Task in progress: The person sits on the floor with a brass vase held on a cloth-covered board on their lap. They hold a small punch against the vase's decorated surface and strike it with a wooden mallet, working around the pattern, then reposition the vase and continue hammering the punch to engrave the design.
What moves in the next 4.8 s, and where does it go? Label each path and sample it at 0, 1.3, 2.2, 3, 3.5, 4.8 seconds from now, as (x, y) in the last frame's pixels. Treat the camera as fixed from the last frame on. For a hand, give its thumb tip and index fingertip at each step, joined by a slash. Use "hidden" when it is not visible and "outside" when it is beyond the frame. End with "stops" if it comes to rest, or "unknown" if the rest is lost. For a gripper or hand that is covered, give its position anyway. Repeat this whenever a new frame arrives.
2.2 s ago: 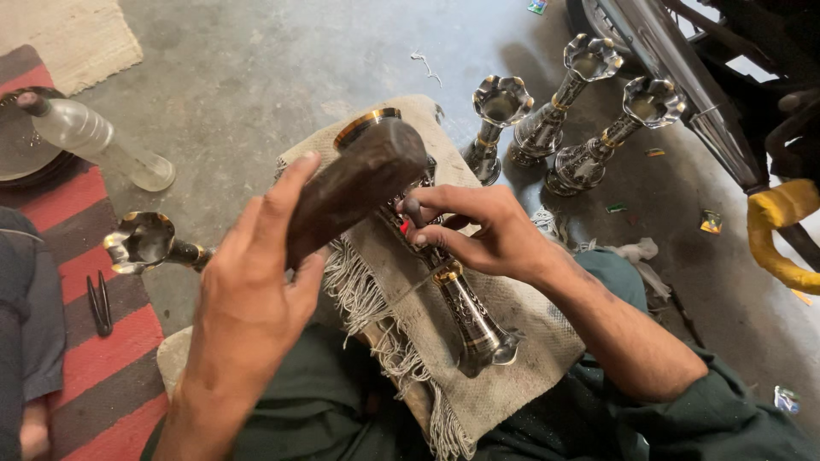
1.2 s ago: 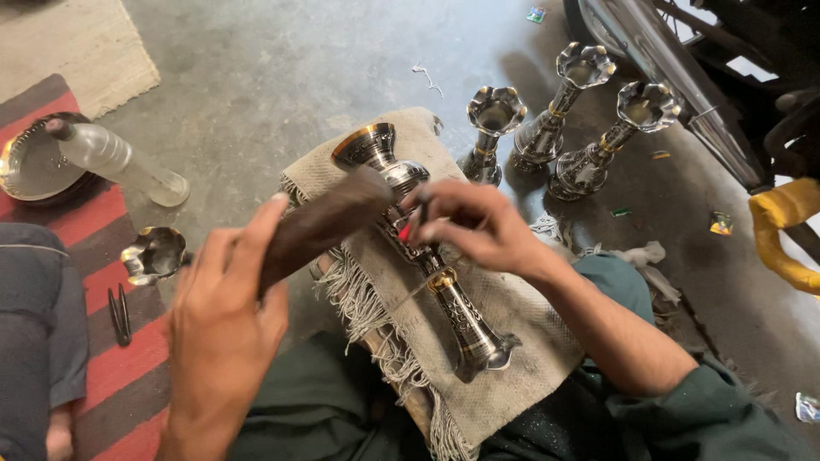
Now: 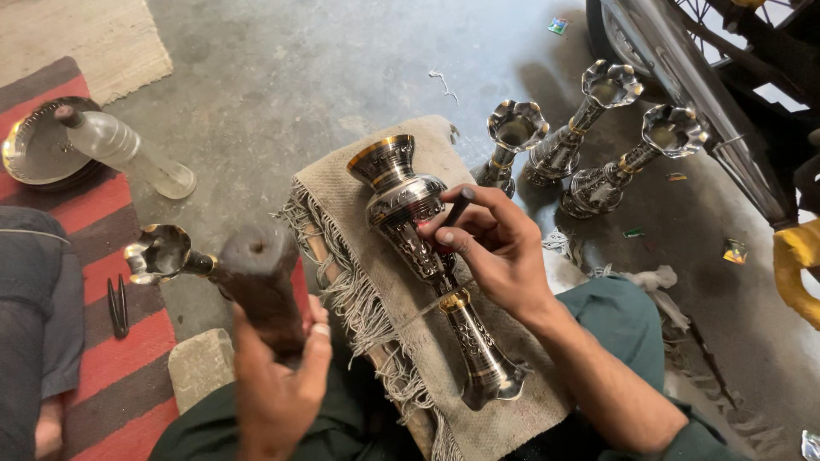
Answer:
dark wooden mallet: (272, 307) (354, 170) (325, 183) (306, 169) (285, 176) (368, 395)
small metal punch with red band: (454, 213) (456, 210) (449, 212) (443, 211) (441, 207) (496, 181)
left hand: (321, 325)/(290, 291) (318, 187)/(364, 110) (300, 187)/(360, 126) (293, 167)/(328, 133) (274, 174)/(302, 142) (518, 361)/(528, 343)
right hand: (444, 234)/(446, 196) (445, 230)/(452, 189) (443, 230)/(443, 191) (439, 233)/(438, 186) (441, 229)/(436, 188) (485, 186)/(493, 165)

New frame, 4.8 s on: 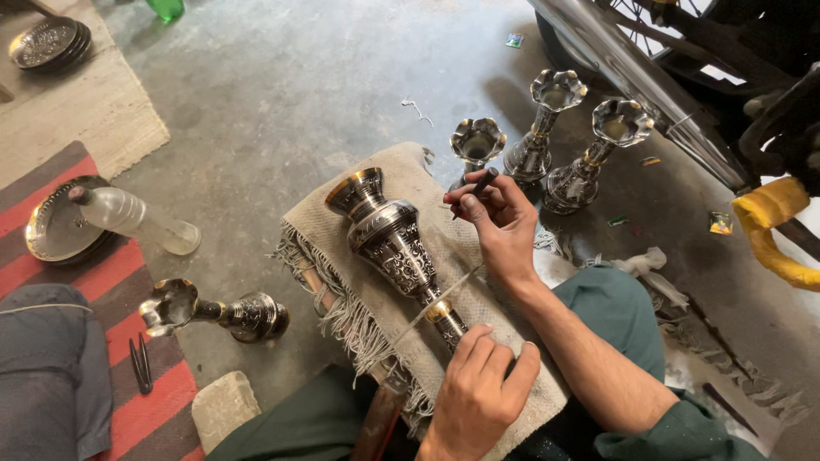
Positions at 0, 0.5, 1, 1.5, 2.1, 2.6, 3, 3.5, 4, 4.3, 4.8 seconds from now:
dark wooden mallet: (382, 416) (388, 420) (311, 379) (315, 282) (309, 277) (304, 282) (302, 280) (285, 277) (311, 271) (303, 284) (298, 321)
small metal punch with red band: (475, 193) (410, 264) (398, 259) (405, 261) (401, 262) (398, 258) (394, 257) (399, 250) (411, 252) (414, 234) (405, 258)
left hand: (522, 362)/(528, 343) (416, 415)/(380, 371) (361, 394)/(331, 355) (313, 311)/(305, 238) (300, 308)/(292, 236) (295, 311)/(286, 243) (298, 309)/(283, 238) (283, 316)/(262, 247) (288, 307)/(291, 227) (279, 334)/(275, 258) (325, 358)/(294, 315)
right hand: (465, 199)/(469, 179) (424, 278)/(402, 248) (416, 279)/(390, 246) (415, 278)/(401, 254) (413, 280)/(392, 256) (411, 275)/(388, 237) (409, 279)/(386, 246) (412, 265)/(391, 235) (418, 265)/(405, 224) (419, 252)/(404, 221) (412, 279)/(392, 244)

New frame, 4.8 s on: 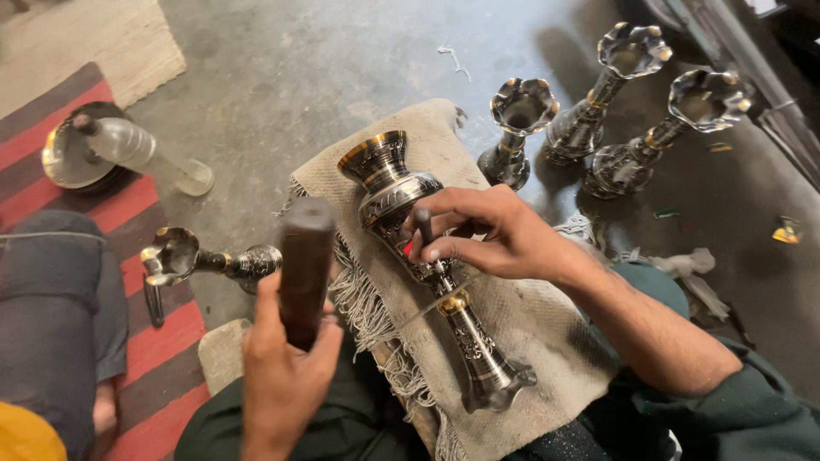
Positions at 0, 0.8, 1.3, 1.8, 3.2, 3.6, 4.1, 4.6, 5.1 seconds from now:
dark wooden mallet: (305, 282) (328, 227) (337, 239) (317, 241) (335, 212) (336, 219) (331, 213) (343, 203) (337, 186)
small metal punch with red band: (423, 230) (400, 236) (397, 238) (394, 237) (405, 227) stops
left hand: (330, 321)/(301, 274) (305, 284)/(292, 177) (280, 291)/(285, 195) (285, 292)/(270, 190) (292, 263)/(300, 161) (289, 256)/(308, 159) (285, 257)/(307, 163) (291, 255)/(299, 146) (296, 257)/(298, 143)
right hand: (428, 253)/(410, 214) (412, 260)/(400, 224) (407, 258)/(389, 226) (406, 255)/(386, 222) (413, 250)/(399, 213) (418, 244)/(403, 209) (421, 242)/(406, 216) (422, 242)/(409, 213) (420, 244)/(402, 206)

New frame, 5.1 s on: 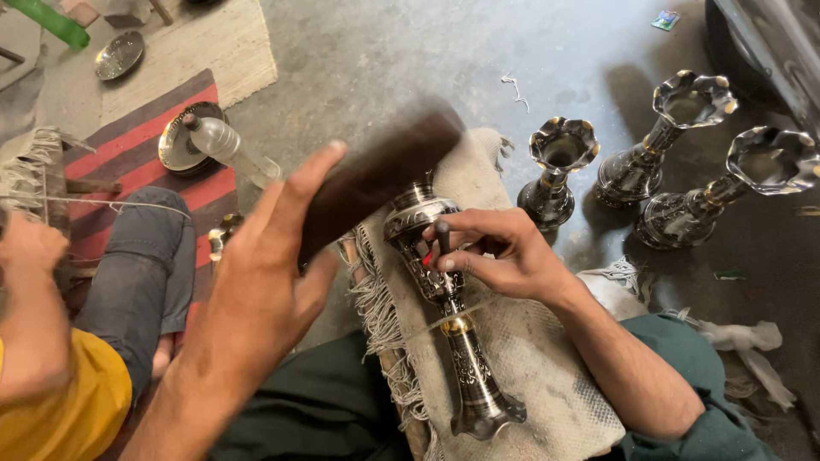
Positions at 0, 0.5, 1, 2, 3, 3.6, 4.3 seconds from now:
dark wooden mallet: (343, 202) (359, 214) (339, 228) (376, 412) stops
small metal punch with red band: (442, 241) (438, 241) (437, 242) (588, 271) hidden hidden hidden
engraved black brass vase: (446, 293) (446, 293) (446, 293) (451, 270) (446, 266) (441, 274) (434, 270)
thin beige cord: (448, 318) (448, 318) (448, 318) (448, 318) (469, 303) (508, 305) hidden
left hand: (328, 256)/(341, 159) (317, 256)/(341, 178) (307, 260)/(334, 185) (547, 401)/(556, 370) (519, 378)/(527, 373) (415, 286)/(431, 262) (452, 263)/(467, 248)
right hand: (450, 263)/(437, 224) (441, 265)/(434, 242) (443, 261)/(430, 227) (562, 254)/(564, 246) (518, 268)/(512, 240) (568, 226)/(590, 202) outside

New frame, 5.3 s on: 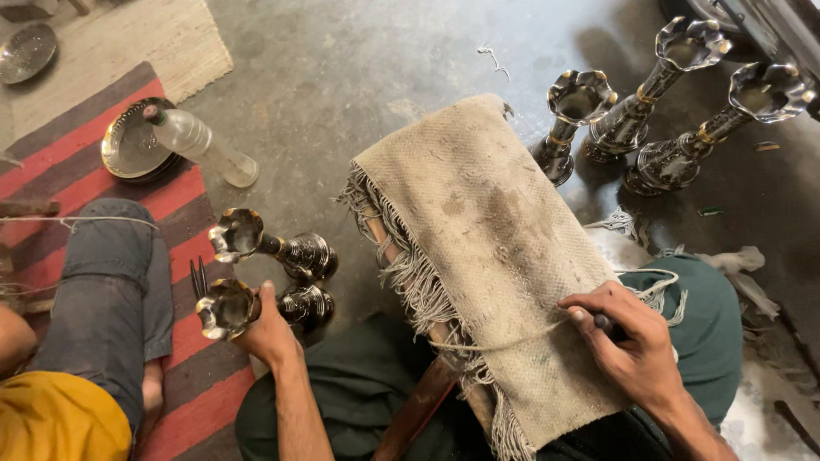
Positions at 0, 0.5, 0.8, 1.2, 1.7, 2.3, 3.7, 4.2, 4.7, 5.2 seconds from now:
small metal punch with red band: (602, 324) hidden hidden hidden hidden hidden hidden hidden hidden (580, 203)
engraved black brass vase: (562, 132) (562, 132) (558, 137) (586, 162) (491, 242) (505, 252) (471, 282) (471, 282) (473, 271) (499, 272)
thin beige cord: (506, 344) (543, 323) (543, 323) (543, 323) (631, 436) (599, 459) (537, 305) (561, 303) (552, 288) (523, 323)
left hand: (260, 266)/(239, 269) (391, 360)/(357, 330) unknown
right hand: (575, 318)/(569, 305) (573, 136)/(601, 93) (506, 129)/(516, 97) (559, 199)/(511, 168) (503, 281)/(466, 302) (615, 351)/(540, 323) (466, 254)/(456, 242) (471, 262)/(460, 246) (500, 236)/(494, 215) (573, 181)/(569, 171)

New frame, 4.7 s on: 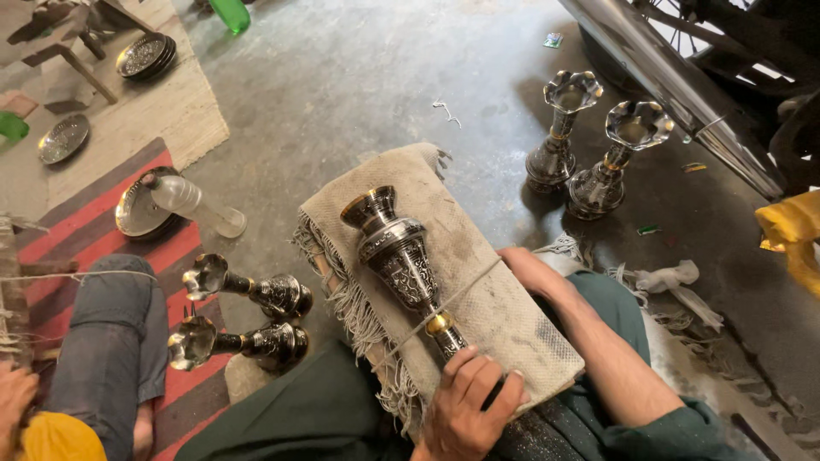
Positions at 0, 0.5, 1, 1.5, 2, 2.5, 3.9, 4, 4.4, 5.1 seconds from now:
dark wooden mallet: hidden hidden hidden outside outside outside (308, 361) (299, 356) (354, 337) (347, 360)
small metal punch with red band: hidden (531, 232) (452, 267) (416, 274) (411, 277) (456, 290) (564, 394) (560, 311) (471, 229) (443, 282)
thin beige cord: (448, 303) (416, 331) stops
left hand: (523, 391)/(514, 376) (540, 383)/(535, 368) (450, 449)/(438, 420) (399, 457)/(382, 420) outside/(353, 422) outside (328, 374)/(285, 354) (326, 369)/(282, 346) (402, 324)/(369, 317) (388, 376)/(351, 348)
right hand: (463, 268)/(459, 249) (522, 212)/(518, 204) (459, 287)/(437, 256) (431, 292)/(411, 268) (427, 295)/(409, 273) (467, 300)/(474, 300) (581, 402)/(569, 392) (582, 342)/(564, 326) (473, 251)/(461, 235) (457, 298)/(433, 271)

